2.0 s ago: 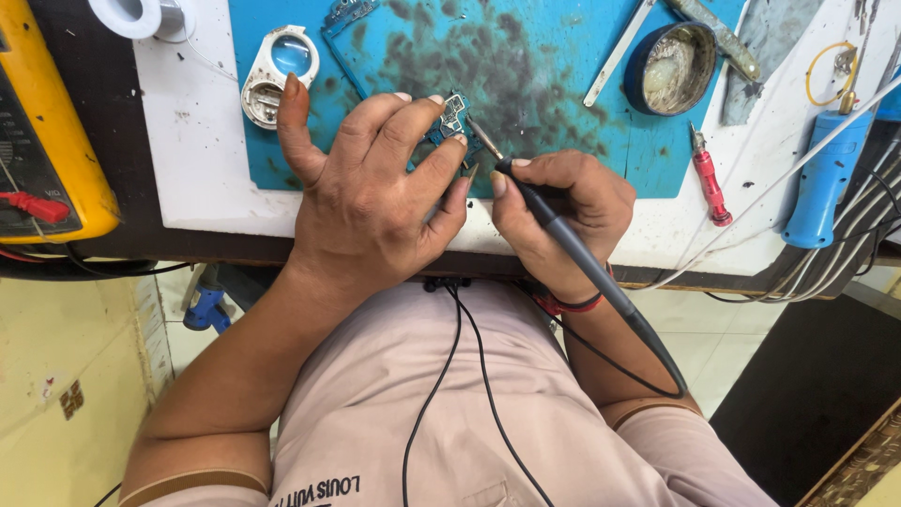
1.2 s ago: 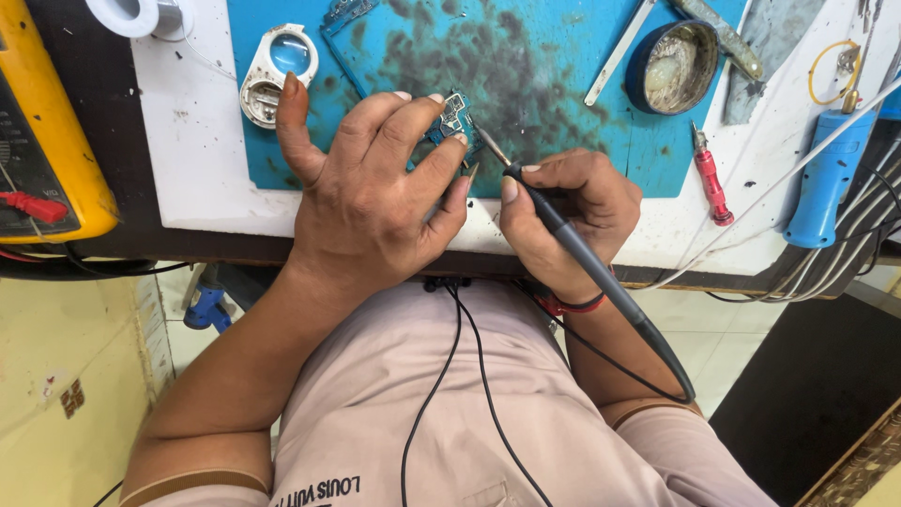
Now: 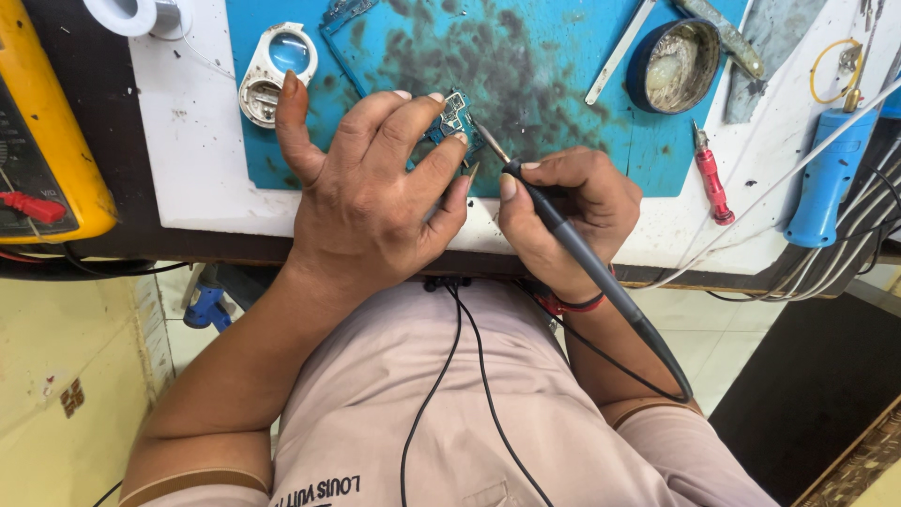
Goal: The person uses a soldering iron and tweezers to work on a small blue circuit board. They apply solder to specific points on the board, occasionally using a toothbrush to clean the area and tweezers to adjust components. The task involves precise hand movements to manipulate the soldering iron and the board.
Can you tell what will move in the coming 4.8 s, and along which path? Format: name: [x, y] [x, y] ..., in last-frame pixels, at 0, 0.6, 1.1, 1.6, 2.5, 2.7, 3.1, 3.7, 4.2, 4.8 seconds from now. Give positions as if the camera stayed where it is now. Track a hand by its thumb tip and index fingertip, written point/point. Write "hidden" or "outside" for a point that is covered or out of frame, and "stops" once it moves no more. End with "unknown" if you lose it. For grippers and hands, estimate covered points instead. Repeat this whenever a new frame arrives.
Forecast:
grey soldering iron: [580, 248] [577, 246] [576, 246] [576, 245] [590, 246] [581, 260] [588, 273] [593, 256] [582, 251] [578, 248]
small blue circuit board: [443, 125] [444, 125] [443, 124] [443, 124] [338, 65] stops
white magnifying loupe: [277, 75] [277, 75] [277, 75] [277, 75] [277, 75] [277, 75] [271, 88] [397, 136] [453, 146] [452, 143]
left hand: [452, 183]/[451, 153] [452, 181]/[452, 152] [452, 181]/[452, 150] [451, 181]/[451, 151] [359, 149]/[321, 93] [293, 135]/[219, 51] [296, 123]/[234, 56] [412, 163]/[369, 92] [457, 171]/[441, 110] [460, 169]/[440, 107]
right hand: [511, 180]/[537, 175] [508, 178]/[532, 174] [506, 178]/[531, 175] [506, 177]/[531, 172] [524, 162]/[548, 157] [518, 168]/[541, 172] [527, 185]/[542, 189] [526, 174]/[554, 170] [509, 178]/[535, 177] [501, 179]/[528, 176]

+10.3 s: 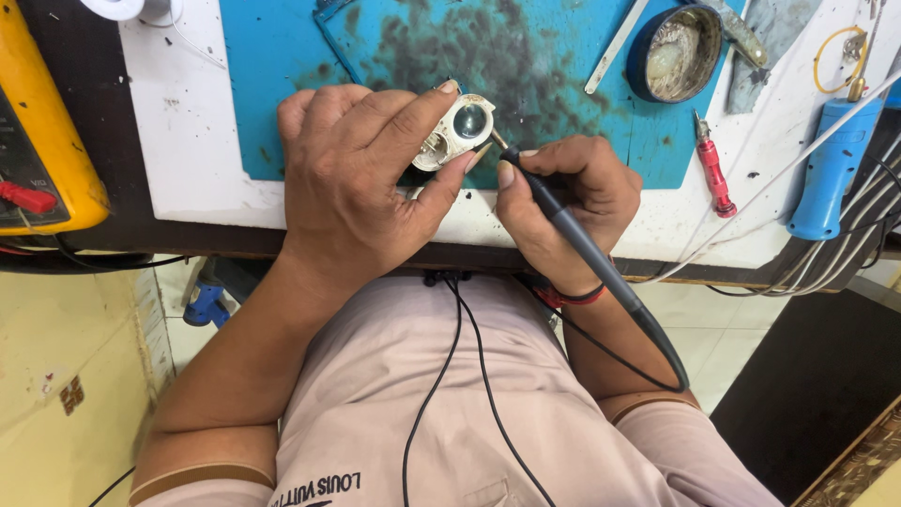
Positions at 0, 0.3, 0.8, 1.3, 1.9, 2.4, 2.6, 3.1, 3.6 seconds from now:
grey soldering iron: [580, 241] [580, 240] [581, 238] [581, 239] [582, 241] [583, 241] [583, 238] [587, 238] [607, 235]
white magnifying loupe: [453, 131] [454, 130] [453, 131] [453, 131] [454, 132] [455, 132] [456, 132] [455, 134] [295, 79]
right hand: [506, 167]/[536, 167] [506, 169]/[536, 168] [504, 168]/[535, 166] [503, 168]/[532, 166] [505, 169]/[535, 170] [508, 169]/[538, 170] [512, 168]/[540, 169] [519, 165]/[548, 162] [543, 144]/[565, 144]

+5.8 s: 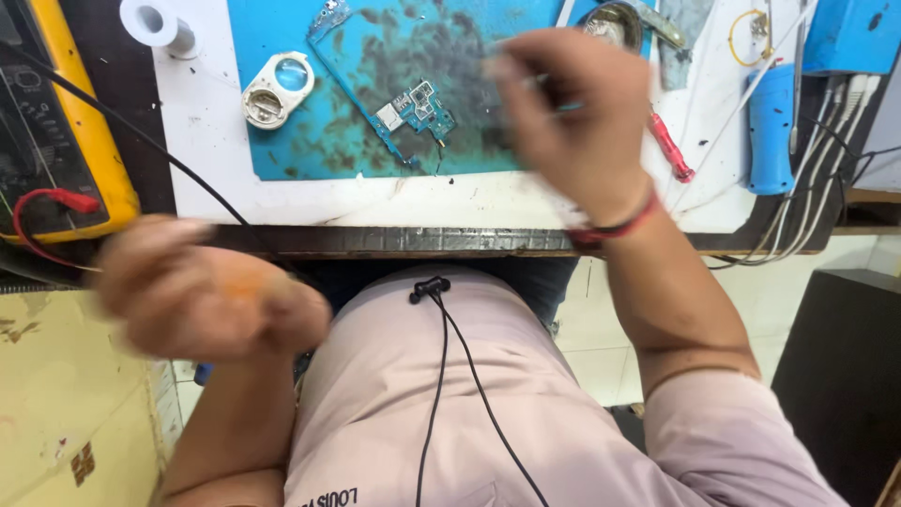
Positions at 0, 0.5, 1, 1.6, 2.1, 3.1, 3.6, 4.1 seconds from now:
small blue circuit board: [410, 110] [414, 111] [412, 110] [412, 113] [418, 111] [408, 123] [409, 121] [413, 129]
worn toothbrush: [656, 21] hidden hidden [521, 133] [534, 142] [507, 150] [508, 157] [505, 149]
metal tweezers: [566, 14] [547, 3] outside stops
left hand: [290, 264]/[205, 246] [431, 156]/[393, 94] [430, 149]/[395, 92] [429, 155]/[400, 95] [435, 152]/[406, 93] [431, 155]/[400, 89] [433, 164]/[401, 94] [435, 157]/[403, 98]

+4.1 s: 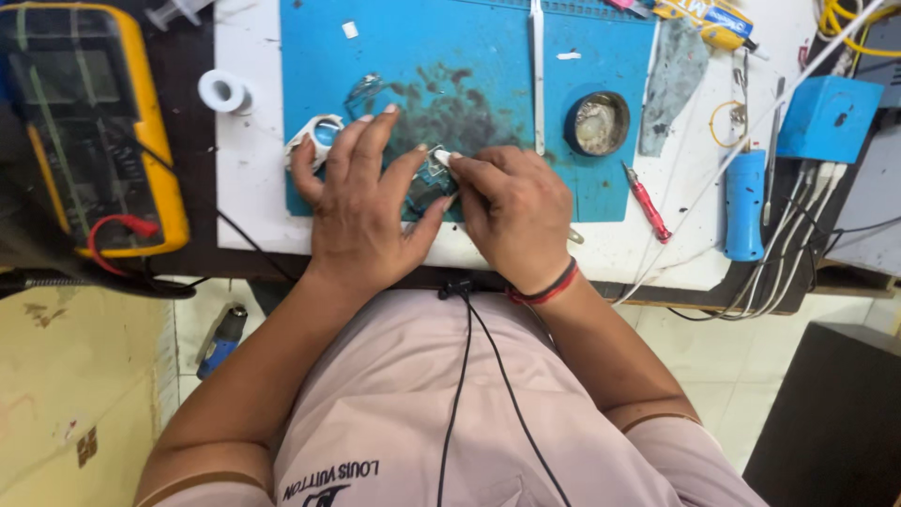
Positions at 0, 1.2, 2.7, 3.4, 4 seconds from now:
worn toothbrush: [507, 196] [496, 179] [509, 197] [499, 182] [510, 195]

